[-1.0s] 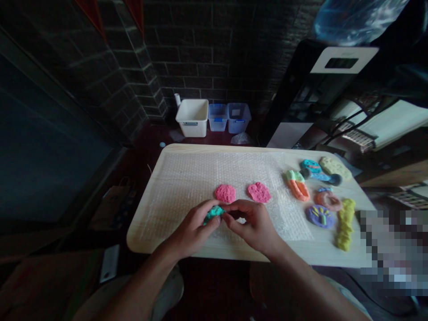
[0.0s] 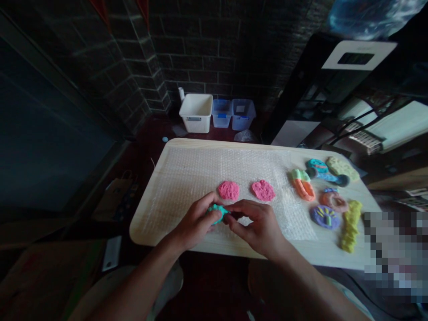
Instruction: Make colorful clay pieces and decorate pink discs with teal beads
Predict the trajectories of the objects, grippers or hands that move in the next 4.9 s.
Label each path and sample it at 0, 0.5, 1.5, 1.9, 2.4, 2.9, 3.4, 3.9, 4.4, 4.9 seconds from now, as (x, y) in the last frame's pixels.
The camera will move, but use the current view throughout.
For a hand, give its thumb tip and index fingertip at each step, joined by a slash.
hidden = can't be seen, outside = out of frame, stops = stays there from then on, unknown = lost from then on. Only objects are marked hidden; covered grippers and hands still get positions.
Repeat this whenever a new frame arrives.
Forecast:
teal clay lump: (218, 212) (218, 215) (209, 203) (204, 204) (215, 209) (216, 209) (215, 209) (201, 196) (205, 194) (209, 201)
left hand: (223, 211)/(222, 211) (222, 216)/(221, 214) (211, 201)/(214, 199) (205, 203)/(210, 201) (225, 216)/(225, 202) (226, 218)/(226, 202) (223, 211)/(227, 203) (205, 197)/(211, 193) (206, 197)/(211, 191) (216, 198)/(220, 186)
right hand: (228, 218)/(222, 214) (226, 213)/(225, 216) (238, 195)/(236, 195) (236, 200)/(238, 205) (228, 215)/(223, 207) (226, 216)/(227, 219) (231, 208)/(231, 213) (246, 191)/(245, 191) (253, 191)/(254, 194) (259, 195)/(255, 197)

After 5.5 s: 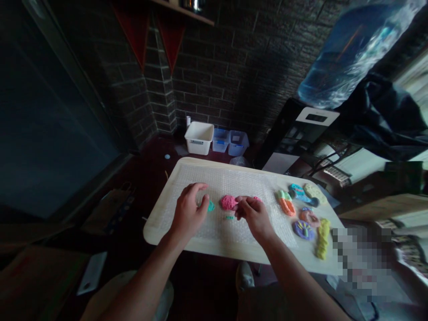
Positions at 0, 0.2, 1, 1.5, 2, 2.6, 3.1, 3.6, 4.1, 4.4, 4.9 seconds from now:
row of teal clay beads: (228, 218) (228, 218) (228, 218) (228, 218) (228, 218) (229, 219) (228, 213) (221, 212) (218, 210) stops
left hand: (206, 196)/(209, 189) (209, 195)/(212, 188) (227, 198)/(232, 195) (244, 209)/(251, 206) (221, 205)/(226, 206) (230, 221)/(233, 218) (230, 215)/(232, 216) (222, 213)/(224, 214) stops
right hand: (238, 197)/(236, 205) (237, 196)/(235, 201) (257, 193)/(254, 198) (269, 183)/(266, 184) (249, 199)/(248, 202) (252, 204)/(247, 205) (247, 209)/(247, 213) (243, 215)/(238, 213) (238, 219)/(241, 222) (235, 215)/(238, 221) (232, 217)/(237, 220)

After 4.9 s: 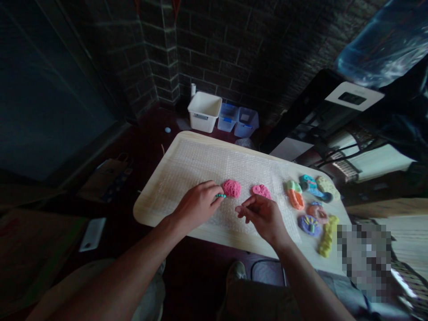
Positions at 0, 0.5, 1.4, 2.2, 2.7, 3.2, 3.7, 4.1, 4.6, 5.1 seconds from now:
row of teal clay beads: (220, 195) (220, 195) (220, 194) (221, 196) (219, 200) (229, 197) (233, 198) (224, 193) stops
single small teal clay bead: hidden hidden hidden hidden (259, 222) (270, 215) (280, 208) (268, 210) hidden hidden
left hand: (222, 197)/(224, 198) (221, 196)/(223, 198) (221, 196)/(225, 197) (222, 197)/(225, 199) (220, 200)/(223, 202) (230, 194)/(229, 202) (234, 195)/(233, 201) (227, 191)/(226, 197) stops
right hand: (236, 207)/(241, 210) (234, 212)/(238, 213) (240, 209)/(233, 211) (255, 213)/(247, 221) (262, 224)/(253, 221) (256, 204)/(253, 201) (284, 201)/(271, 211) (273, 211)/(264, 207) (261, 207)/(255, 204) (255, 208)/(250, 206)

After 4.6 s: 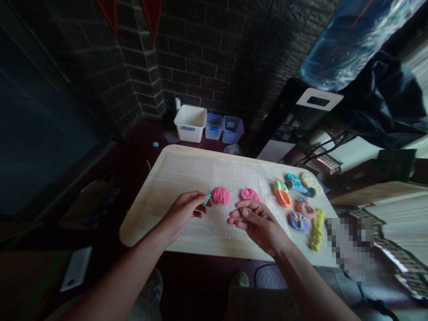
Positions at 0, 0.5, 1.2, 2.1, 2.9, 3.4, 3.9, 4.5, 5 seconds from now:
row of teal clay beads: (207, 200) (208, 201) (220, 204) (219, 210) stops
left hand: (210, 197)/(210, 204) (210, 198)/(210, 204) (223, 207)/(220, 209) (222, 214)/(219, 211) stops

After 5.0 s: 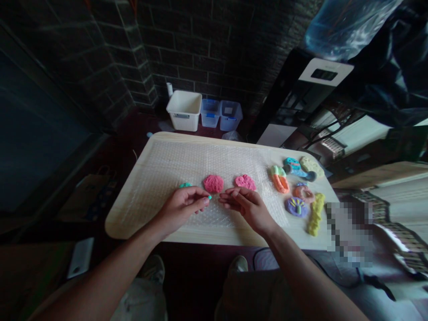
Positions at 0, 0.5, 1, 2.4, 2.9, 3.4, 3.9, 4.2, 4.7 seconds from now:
row of teal clay beads: (209, 198) (209, 198) (208, 198) (208, 203) (209, 204) stops
left hand: (211, 201)/(211, 199) (212, 201)/(211, 199) (211, 200)/(211, 200) (213, 206)/(213, 204) (213, 207)/(213, 204) (215, 209)/(215, 205) stops
right hand: (233, 193)/(229, 195) (230, 195)/(228, 200) (229, 198)/(226, 198) (226, 203)/(223, 207) (222, 210)/(223, 204) (221, 211)/(221, 206) stops

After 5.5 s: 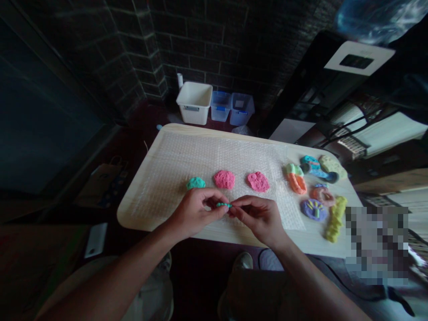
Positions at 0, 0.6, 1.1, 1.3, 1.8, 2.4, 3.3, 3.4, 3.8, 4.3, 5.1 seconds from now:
teal clay lump: (196, 184) (196, 184) (196, 184) (196, 184) (196, 184) (196, 184) (197, 184) (198, 180) (212, 205) (215, 207) hidden
row of teal clay beads: (224, 205) (226, 204) (229, 202) (228, 203) (228, 203) (232, 199) (231, 199) (232, 201) (238, 208) (232, 203) (230, 201)
left hand: (229, 208)/(230, 207) (229, 208)/(230, 204) (228, 208)/(227, 201) (228, 206)/(229, 204) (228, 206)/(229, 203) (215, 194)/(216, 181) (200, 186)/(203, 176) (203, 184)/(203, 174) (217, 191)/(217, 194) (222, 210)/(228, 201) (227, 202)/(228, 203)
right hand: (232, 211)/(230, 209) (233, 211)/(232, 204) (236, 209)/(235, 205) (236, 209)/(235, 205) (234, 209)/(234, 206) (238, 204)/(237, 202) (240, 202)/(236, 201) (245, 200)/(241, 198) (255, 201)/(249, 199) (246, 207)/(241, 202) (240, 204)/(234, 202)

